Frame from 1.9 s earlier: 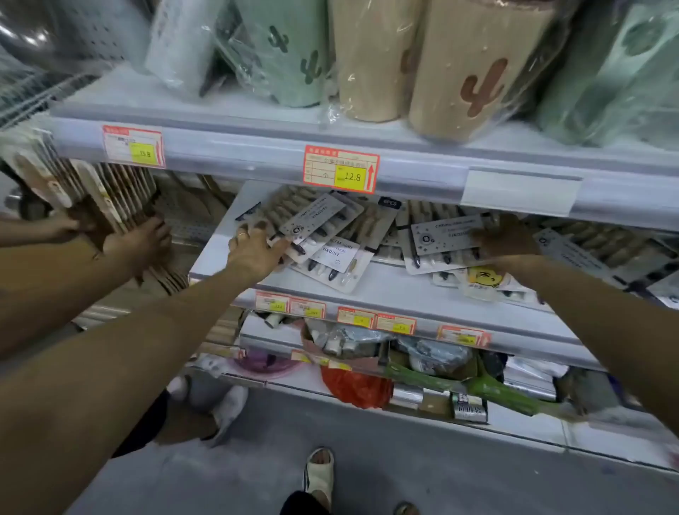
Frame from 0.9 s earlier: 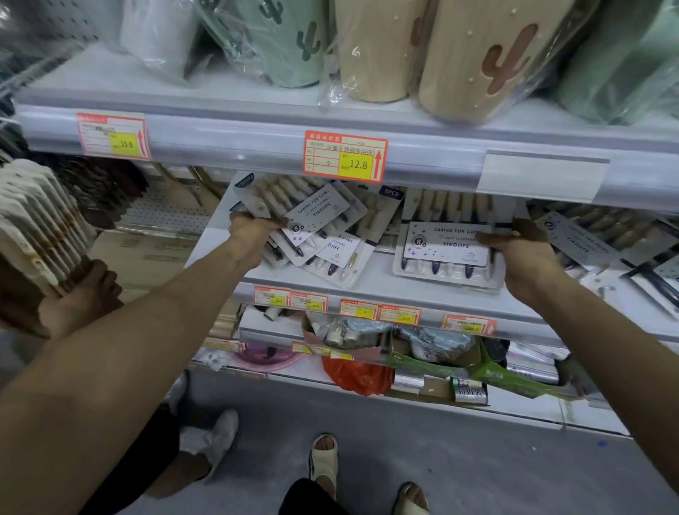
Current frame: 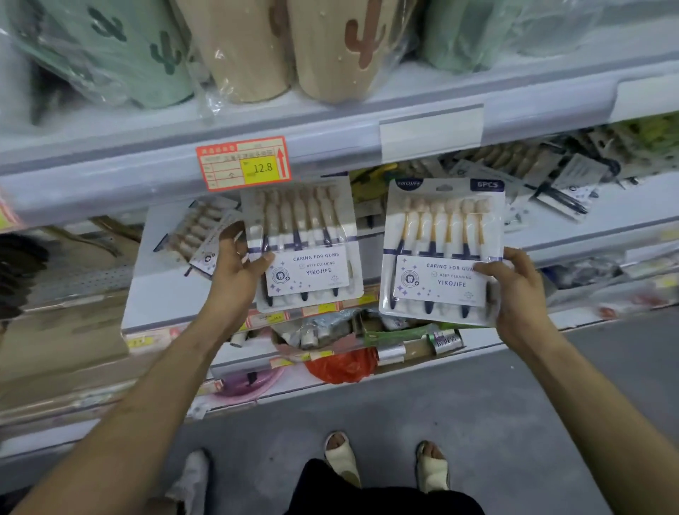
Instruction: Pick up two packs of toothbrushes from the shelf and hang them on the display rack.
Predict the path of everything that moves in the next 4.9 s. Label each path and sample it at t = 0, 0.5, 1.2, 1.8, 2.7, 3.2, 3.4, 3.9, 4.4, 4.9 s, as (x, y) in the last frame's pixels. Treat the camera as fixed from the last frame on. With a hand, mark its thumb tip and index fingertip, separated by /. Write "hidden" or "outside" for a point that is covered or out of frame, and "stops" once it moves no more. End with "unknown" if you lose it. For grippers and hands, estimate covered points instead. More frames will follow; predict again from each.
six-pack of toothbrushes: (442, 251) (459, 255) outside outside outside outside outside outside outside outside
six-pack of toothbrushes: (302, 242) (331, 241) (530, 252) outside outside outside outside outside outside outside
left hand: (268, 256)/(255, 230) (293, 251)/(284, 236) (506, 248)/(490, 208) outside outside outside outside outside outside outside
right hand: (475, 269)/(488, 257) (498, 278)/(505, 267) outside outside outside outside outside outside outside outside

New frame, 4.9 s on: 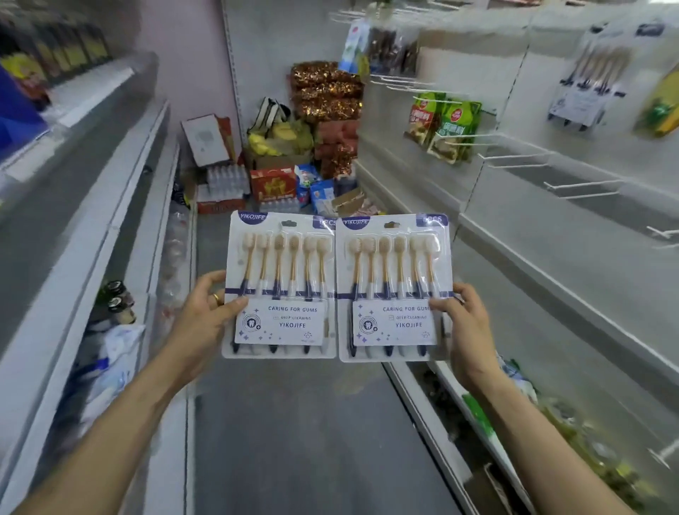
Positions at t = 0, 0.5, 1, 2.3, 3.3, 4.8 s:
six-pack of toothbrushes: (394, 288) (400, 209) (426, 167) (513, 129) (526, 72) (587, 79)
six-pack of toothbrushes: (280, 285) (316, 189) (359, 146) (452, 112) (464, 100) (460, 92)
left hand: (244, 302)/(238, 277) (290, 194)/(292, 179) (339, 150)/(341, 138) (436, 117)/(442, 105) (449, 102)/(456, 91) (442, 95)/(449, 85)
right hand: (432, 303)/(434, 292) (425, 222)/(433, 215) (441, 179)/(449, 174) (526, 139)/(537, 136) (530, 83)/(551, 78) (598, 105)/(604, 110)

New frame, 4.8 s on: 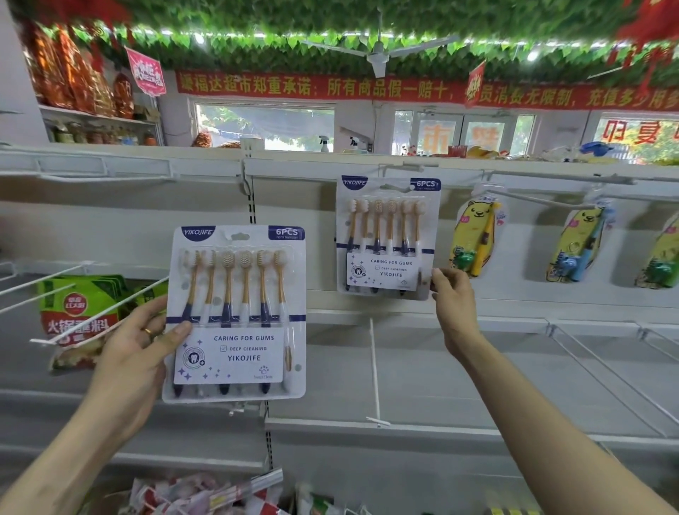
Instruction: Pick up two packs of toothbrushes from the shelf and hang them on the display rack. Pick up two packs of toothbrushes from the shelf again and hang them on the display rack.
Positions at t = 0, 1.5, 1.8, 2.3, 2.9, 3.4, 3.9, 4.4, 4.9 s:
six-pack of toothbrushes: (237, 313) (403, 279) (407, 277) (397, 257) (388, 235) (383, 235) (382, 238) hidden hidden
left hand: (184, 327)/(180, 296) (342, 302)/(326, 264) (347, 299)/(332, 261) (350, 275)/(337, 247) (351, 252)/(339, 232) (346, 258)/(329, 238) (445, 330)/(428, 326) outside outside
right hand: (436, 269)/(435, 269) (451, 316)/(494, 249) (455, 311)/(495, 248) (432, 289)/(464, 240) (417, 260)/(447, 224) (414, 275)/(449, 239) (505, 365)/(519, 344) outside unknown

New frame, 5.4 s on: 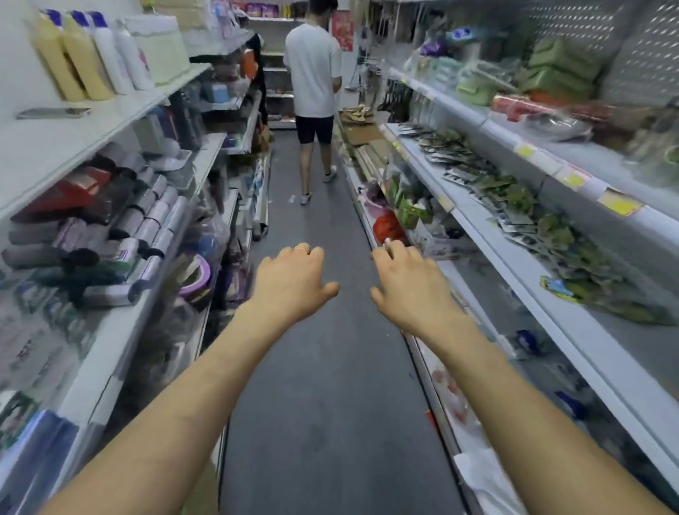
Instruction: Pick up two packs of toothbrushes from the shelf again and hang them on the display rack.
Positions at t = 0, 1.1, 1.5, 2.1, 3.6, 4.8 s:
six-pack of toothbrushes: hidden hidden (411, 128) (411, 128) (410, 127) (397, 136)
left hand: (338, 283)/(316, 264) (315, 135)/(307, 131) (346, 118)/(341, 114) (357, 108)/(356, 105) (404, 123)/(401, 125) (396, 122)/(401, 124)
right hand: (373, 287)/(378, 261) (339, 135)/(343, 127) (360, 126)/(365, 120) (369, 116)/(375, 113) (404, 129)/(407, 130) (389, 136)/(392, 138)

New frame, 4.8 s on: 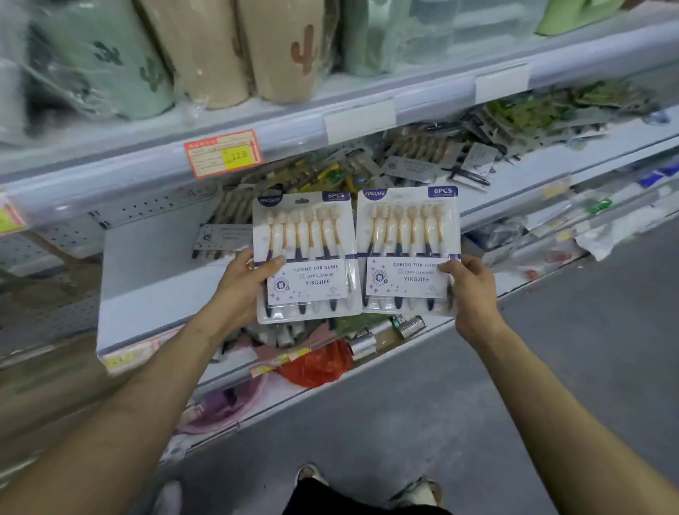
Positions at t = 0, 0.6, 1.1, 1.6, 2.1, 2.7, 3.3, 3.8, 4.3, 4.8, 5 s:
six-pack of toothbrushes: (408, 251) outside outside outside outside outside outside outside outside outside outside
six-pack of toothbrushes: (307, 256) (552, 248) outside outside outside outside outside outside outside outside outside
left hand: (284, 263)/(280, 253) (551, 249)/(527, 231) outside outside outside outside outside outside outside outside outside
right hand: (441, 267)/(442, 261) outside outside outside outside outside outside outside outside outside outside

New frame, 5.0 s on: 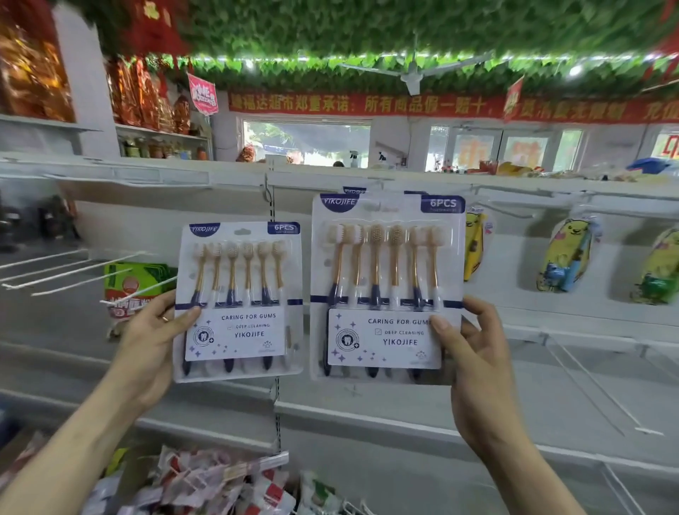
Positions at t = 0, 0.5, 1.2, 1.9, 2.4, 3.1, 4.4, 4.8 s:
six-pack of toothbrushes: (387, 287) (379, 276) (375, 262) (382, 244) (369, 207) hidden hidden hidden
six-pack of toothbrushes: (240, 301) (242, 293) (235, 294) (225, 284) (313, 281) (362, 268) (378, 243) (373, 243)
left hand: (196, 313)/(195, 291) (201, 302)/(204, 280) (197, 302)/(199, 280) (185, 293)/(187, 272) (275, 296)/(271, 275) (321, 288)/(318, 260) (351, 258)/(345, 244) (334, 274)/(319, 254)
right hand: (440, 318)/(449, 300) (426, 303)/(437, 287) (412, 282)/(424, 272) (411, 273)/(424, 268) (377, 298)/(385, 276) (411, 304)/(418, 278) (404, 267)/(433, 246) (420, 293)/(444, 273)

